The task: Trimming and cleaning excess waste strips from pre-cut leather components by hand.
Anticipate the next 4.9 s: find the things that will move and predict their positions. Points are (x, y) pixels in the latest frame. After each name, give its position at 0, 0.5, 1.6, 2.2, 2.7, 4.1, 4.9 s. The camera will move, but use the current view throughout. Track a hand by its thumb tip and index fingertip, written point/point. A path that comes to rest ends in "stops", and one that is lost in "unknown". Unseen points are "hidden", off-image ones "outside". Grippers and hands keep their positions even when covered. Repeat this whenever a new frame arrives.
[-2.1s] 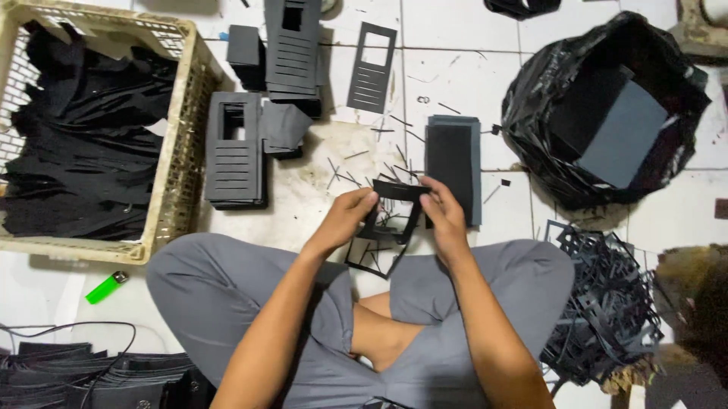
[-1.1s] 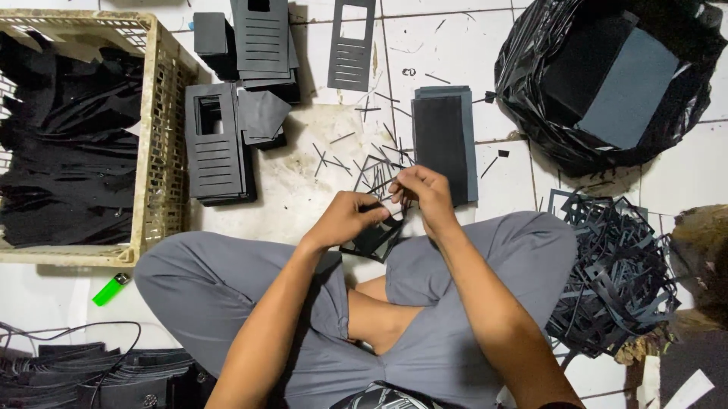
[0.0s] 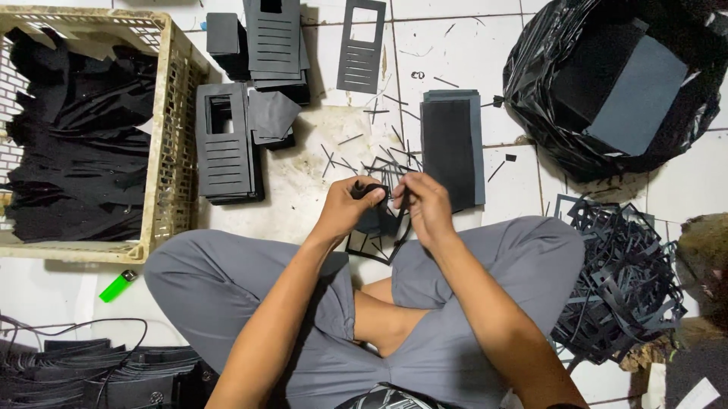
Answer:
black slotted leather panel: (374, 211) (346, 193) (342, 172) (313, 163) (368, 185) (372, 187) (370, 191)
thin black leather border strip: hidden hidden hidden (345, 203) (379, 244) stops
left hand: (385, 191)/(383, 189) (321, 143)/(325, 146) (341, 163)/(341, 169) (316, 153)/(314, 161) (377, 187)/(371, 180) (371, 172)/(369, 169) (380, 185)/(373, 182)
right hand: (409, 176)/(404, 178) (374, 205)/(373, 198) (378, 198)/(375, 209) (383, 200)/(379, 201) (421, 166)/(383, 173) (386, 188)/(386, 191) (390, 194)/(388, 196)

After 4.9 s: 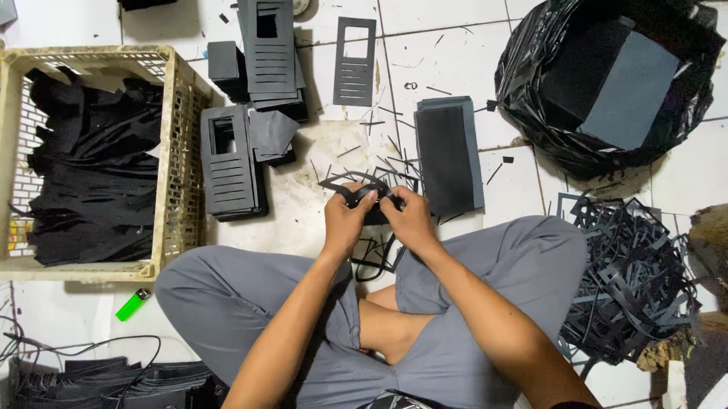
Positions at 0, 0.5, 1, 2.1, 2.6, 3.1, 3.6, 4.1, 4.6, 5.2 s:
black slotted leather panel: (366, 201) (368, 197) (371, 197) (371, 192) (373, 197) (373, 196) (373, 195) (368, 190) (370, 190) (366, 184)
left hand: (376, 194)/(370, 192) (364, 180)/(362, 186) (381, 196)/(375, 198) (375, 190)/(372, 192) (380, 194)/(374, 192) (378, 193)/(374, 191) (381, 197)/(377, 195) (370, 186)/(366, 186) (385, 198)/(379, 198) (374, 186)/(367, 186)

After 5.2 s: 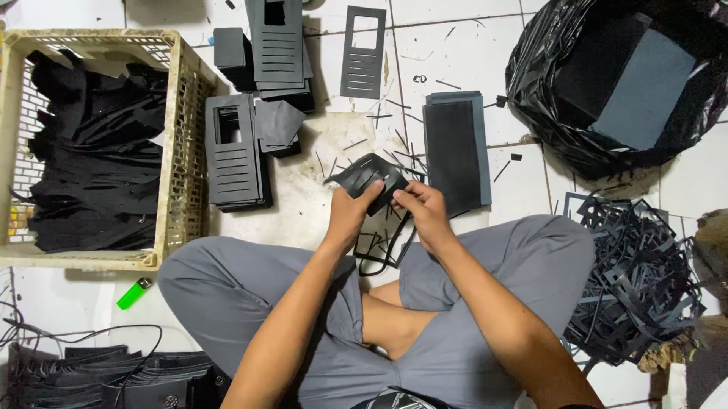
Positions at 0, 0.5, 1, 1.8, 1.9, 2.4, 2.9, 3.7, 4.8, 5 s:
black slotted leather panel: (373, 181) (372, 183) (379, 180) (379, 190) (381, 191) (386, 186) (390, 189) (388, 190) stops
left hand: (381, 182)/(374, 182) (388, 193)/(386, 193) (369, 177)/(369, 176) (363, 174)/(367, 165) (366, 175)/(370, 168) (385, 192)/(379, 165) (381, 186)/(375, 167) (380, 182)/(381, 182) (385, 192)/(384, 189) (381, 192)/(383, 193)
right hand: (396, 193)/(395, 197) (399, 197)/(395, 196) (400, 191)/(398, 181) (394, 194)/(390, 189) (395, 194)/(390, 189) (401, 187)/(401, 175) (393, 196)/(389, 190) (399, 187)/(396, 184) stops

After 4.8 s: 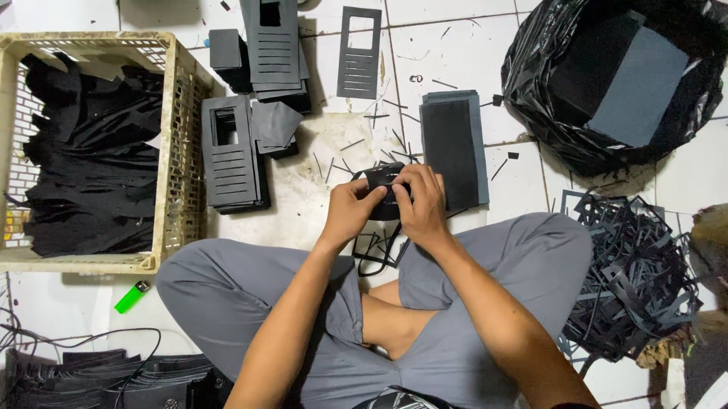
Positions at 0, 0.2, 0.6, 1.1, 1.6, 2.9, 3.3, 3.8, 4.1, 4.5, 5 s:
black slotted leather panel: (383, 189) (382, 190) (378, 187) (384, 187) (381, 183) (384, 176) (390, 170) (388, 176) (383, 185) (387, 178) (384, 172)
left hand: (384, 190)/(384, 187) (380, 190)/(382, 191) (381, 191)/(381, 192) (380, 190)/(379, 192) (372, 179)/(374, 178) (376, 180)/(375, 171) (377, 184)/(380, 175) (374, 180)/(377, 171) (374, 179)/(377, 168) (374, 179)/(374, 168) (364, 177)/(362, 166)
right hand: (393, 182)/(395, 183) (395, 182)/(394, 185) (388, 189)/(388, 189) (412, 174)/(405, 175) (414, 175)/(416, 168) (420, 168)/(413, 179) (392, 183)/(393, 173) (393, 183)/(389, 179) (385, 189)/(387, 179) (389, 187)/(390, 177) (407, 174)/(407, 171)

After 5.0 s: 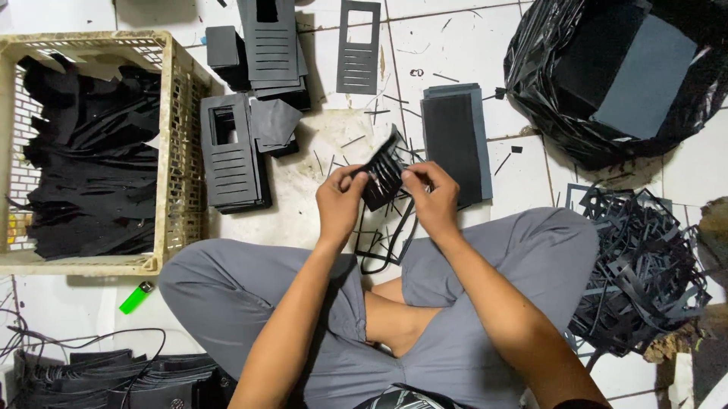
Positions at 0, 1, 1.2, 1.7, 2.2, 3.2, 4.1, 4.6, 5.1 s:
black slotted leather panel: (382, 174) (390, 168) (386, 163) (376, 160) (380, 163) (374, 204) (223, 156) (238, 157) (238, 157)
left hand: (362, 178)/(360, 168) (369, 185)/(367, 173) (362, 179)/(358, 166) (350, 174)/(344, 161) (353, 177)/(348, 163) (361, 185)/(372, 170) (207, 178)/(192, 156) (221, 190)/(208, 182) (380, 194)/(382, 184)
right hand: (405, 175)/(404, 172) (400, 178)/(399, 178) (412, 172)/(411, 172) (413, 173)/(409, 177) (397, 172)/(382, 199) (400, 189)/(395, 178) (238, 144)/(251, 118) (315, 217)/(307, 205) (481, 181)/(477, 173)

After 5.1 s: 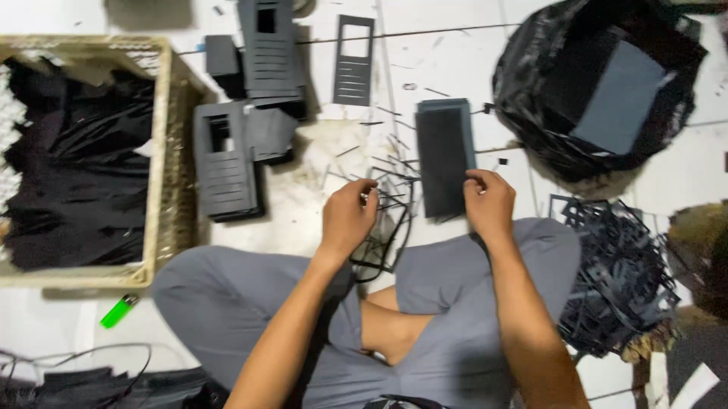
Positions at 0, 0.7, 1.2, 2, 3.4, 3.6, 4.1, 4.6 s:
black pre-cut leather panel: (441, 162) (442, 159) (409, 209) (381, 200) (367, 223) (373, 213) (385, 210) (382, 230)
left hand: (374, 195)/(375, 185) (428, 184)/(429, 182) (399, 207)/(404, 197) (364, 192)/(372, 193) (348, 205)/(347, 194) (357, 189)/(364, 180) (383, 215)/(386, 207) (387, 209)/(384, 207)
right hand: (470, 183)/(467, 175) (465, 175)/(466, 171) (428, 181)/(416, 186) (395, 193)/(418, 158) (328, 151)/(323, 136) (393, 173)/(392, 165) (410, 201)/(406, 179) (396, 201)/(392, 202)

